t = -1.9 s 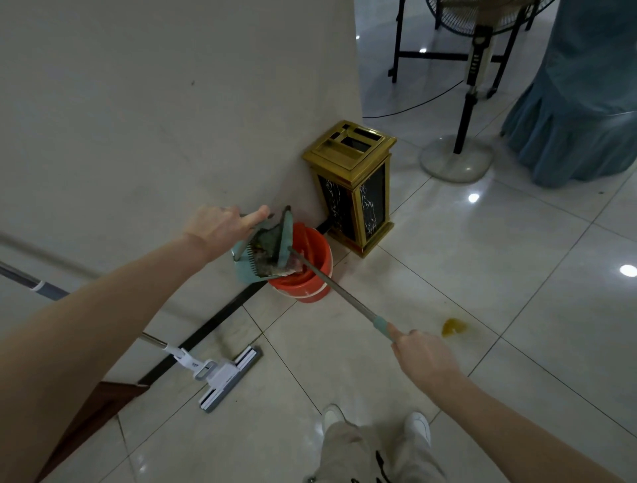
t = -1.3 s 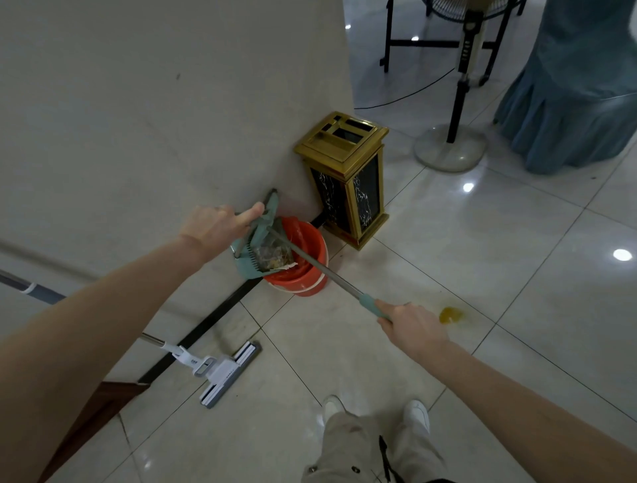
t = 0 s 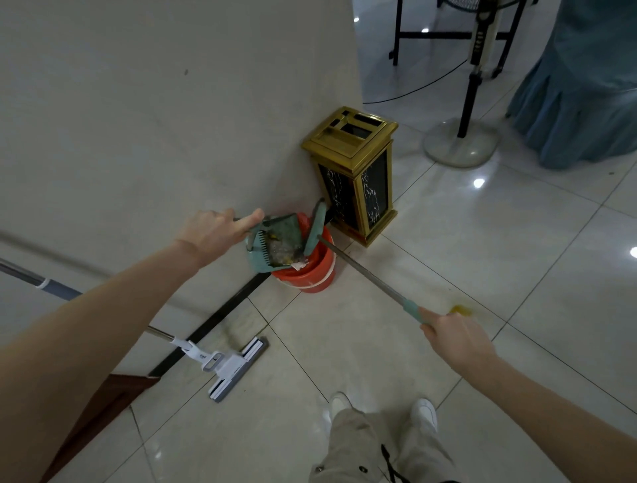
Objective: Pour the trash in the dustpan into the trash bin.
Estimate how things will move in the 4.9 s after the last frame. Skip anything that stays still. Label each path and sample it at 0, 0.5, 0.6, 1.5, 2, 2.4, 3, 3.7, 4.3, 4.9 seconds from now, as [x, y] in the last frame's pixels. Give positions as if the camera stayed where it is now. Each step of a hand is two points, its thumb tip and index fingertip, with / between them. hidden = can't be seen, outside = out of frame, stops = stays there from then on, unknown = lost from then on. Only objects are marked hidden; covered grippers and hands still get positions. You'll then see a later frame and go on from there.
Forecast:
green long-handled dustpan: [275, 244] [264, 243] [264, 244] [268, 244] [279, 224] [283, 222] [284, 229] [296, 240] [259, 253] [274, 304]
green broom with metal handle: [364, 272] [335, 276] [339, 279] [350, 269] [345, 277] [338, 281] [347, 278] [357, 280] [376, 285] [337, 254]
left hand: [247, 230]/[259, 207] [241, 223]/[247, 199] [241, 222]/[247, 198] [237, 227]/[256, 203] [270, 242]/[301, 235] [258, 245]/[299, 234] [259, 244]/[299, 234] [249, 239]/[289, 232] [202, 223]/[212, 191] [149, 232]/[131, 216]
right hand: [423, 322]/[417, 303] [398, 335]/[391, 313] [403, 338]/[397, 316] [417, 328]/[413, 306] [402, 340]/[399, 322] [382, 349]/[382, 332] [401, 335]/[396, 316] [407, 342]/[403, 324] [443, 332]/[433, 314] [418, 273]/[406, 259]

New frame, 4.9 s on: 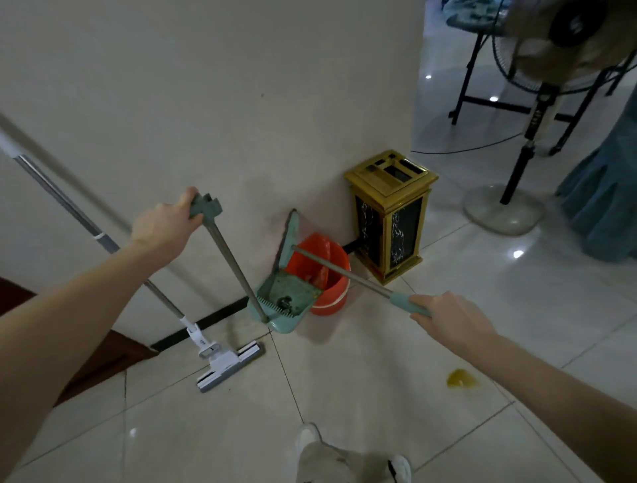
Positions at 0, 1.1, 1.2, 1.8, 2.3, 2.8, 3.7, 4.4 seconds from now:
green long-handled dustpan: [279, 301] [169, 315] [168, 311] [179, 301] [181, 282] [214, 261] [358, 235] [366, 207]
green broom with metal handle: [344, 272] [237, 278] [232, 276] [222, 268] [222, 243] [261, 237] [374, 220] [379, 190]
left hand: [198, 211]/[189, 195] [178, 266]/[179, 244] [182, 267]/[184, 246] [194, 256]/[210, 245] [206, 245]/[218, 238] [238, 237]/[251, 229] [356, 214]/[377, 210] [378, 201]/[397, 195]
right hand: [412, 308]/[405, 292] [272, 256]/[278, 247] [265, 256]/[265, 244] [229, 244]/[228, 229] [230, 227]/[217, 218] [266, 214]/[258, 208] [376, 193]/[373, 186] [396, 173]/[395, 166]

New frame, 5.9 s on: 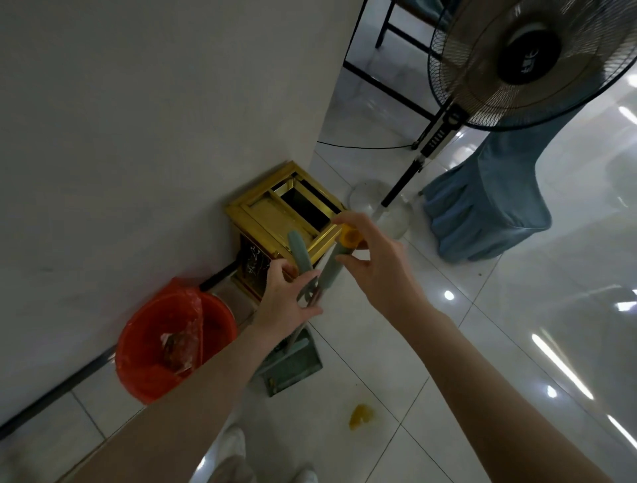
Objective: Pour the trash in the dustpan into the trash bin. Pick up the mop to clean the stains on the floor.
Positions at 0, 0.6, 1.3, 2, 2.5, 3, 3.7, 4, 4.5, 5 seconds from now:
green long-handled dustpan: [292, 357] [302, 335] [314, 337] outside outside hidden hidden hidden hidden hidden
green broom with metal handle: [317, 294] [339, 261] [349, 258] [324, 356] hidden hidden hidden hidden hidden hidden
left hand: [319, 307]/[318, 272] [333, 294]/[329, 264] [334, 292]/[332, 265] [234, 312]/[231, 287] outside unknown
right hand: [341, 255]/[333, 221] [353, 237]/[352, 203] [364, 245]/[370, 196] [326, 308]/[317, 277] outside unknown

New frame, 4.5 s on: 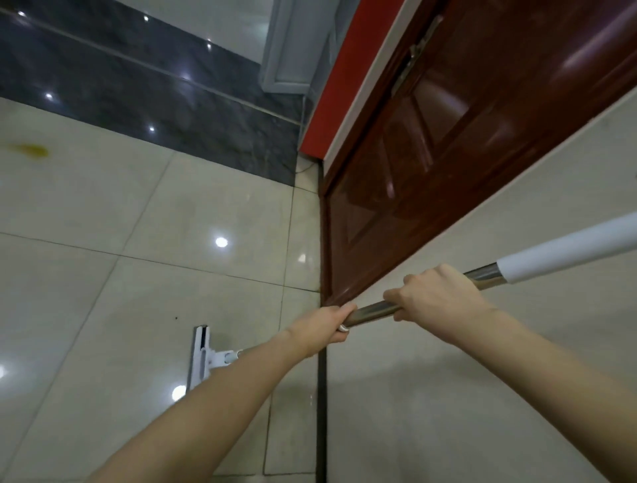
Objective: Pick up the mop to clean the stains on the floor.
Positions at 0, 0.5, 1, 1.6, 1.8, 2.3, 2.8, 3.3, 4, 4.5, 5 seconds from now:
white sponge mop with metal pole: [363, 315] [219, 251] [180, 190] [137, 174] [136, 174] [157, 188] [168, 199] [173, 188] [149, 162] [151, 162] [96, 138]
left hand: [347, 332]/[351, 315] [189, 253]/[199, 240] [154, 181]/[164, 174] [154, 167]/[166, 163] [155, 174]/[159, 164] [146, 176]/[143, 172] [173, 180]/[147, 184] [174, 172]/[161, 174] [157, 151]/[143, 152] [155, 151]/[141, 153] [98, 125]/[86, 127]
right hand: [386, 304]/[385, 292] [210, 232]/[219, 226] [181, 159]/[189, 160] [178, 152]/[174, 151] [170, 151]/[160, 148] [182, 166]/[166, 161] [200, 180]/[180, 168] [208, 168]/[191, 157] [176, 143]/[177, 145] [176, 142]/[183, 148] [112, 114]/[118, 120]

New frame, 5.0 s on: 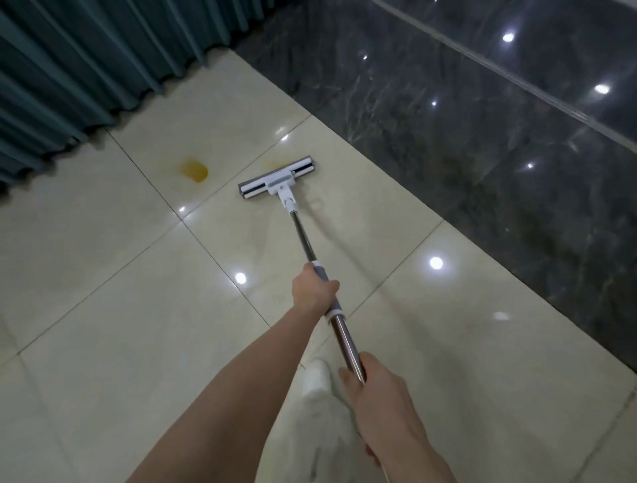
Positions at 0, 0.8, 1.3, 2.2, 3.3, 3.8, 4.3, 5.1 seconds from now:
white sponge mop with metal pole: [325, 286] [303, 215] [417, 299] [308, 147] [357, 181] [369, 198] [279, 162] [173, 146]
left hand: [334, 282]/[319, 271] [315, 221]/[300, 213] [418, 294]/[391, 282] [318, 152]/[307, 152] [365, 187]/[340, 186] [370, 199]/[346, 201] [288, 167]/[271, 171] [188, 152]/[175, 154]
right hand: [344, 361]/[350, 374] [316, 266]/[323, 279] [482, 385]/[483, 390] [332, 171]/[339, 181] [409, 208]/[407, 210] [437, 223]/[440, 227] [320, 169]/[321, 177] [184, 157]/[193, 162]

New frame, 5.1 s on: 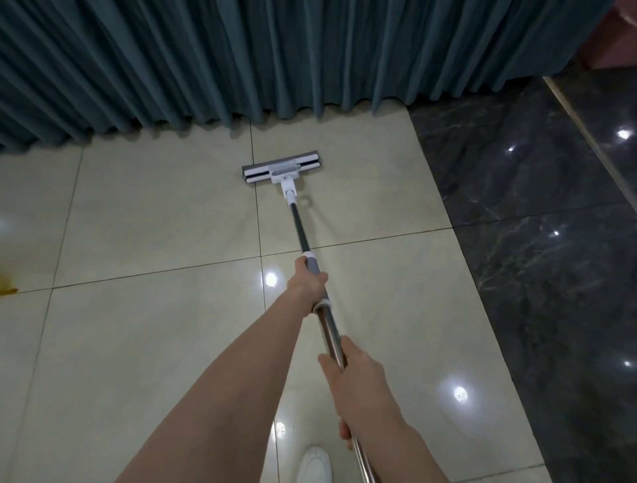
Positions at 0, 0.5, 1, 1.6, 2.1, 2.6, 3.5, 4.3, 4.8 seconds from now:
white sponge mop with metal pole: [317, 279] [356, 423] outside [284, 253] [272, 183] [329, 299] [391, 367] [367, 231] [392, 407]
left hand: [324, 275]/[307, 259] [368, 416]/[342, 385] outside/[360, 452] [299, 257]/[286, 246] [282, 180]/[276, 180] [345, 308]/[331, 292] [402, 372]/[383, 348] [377, 241]/[365, 224] [411, 406]/[367, 357]
right hand: [329, 348]/[333, 353] outside outside [281, 325]/[300, 295] [270, 208]/[269, 207] [330, 395]/[352, 365] outside/[399, 461] [361, 291]/[371, 265] outside

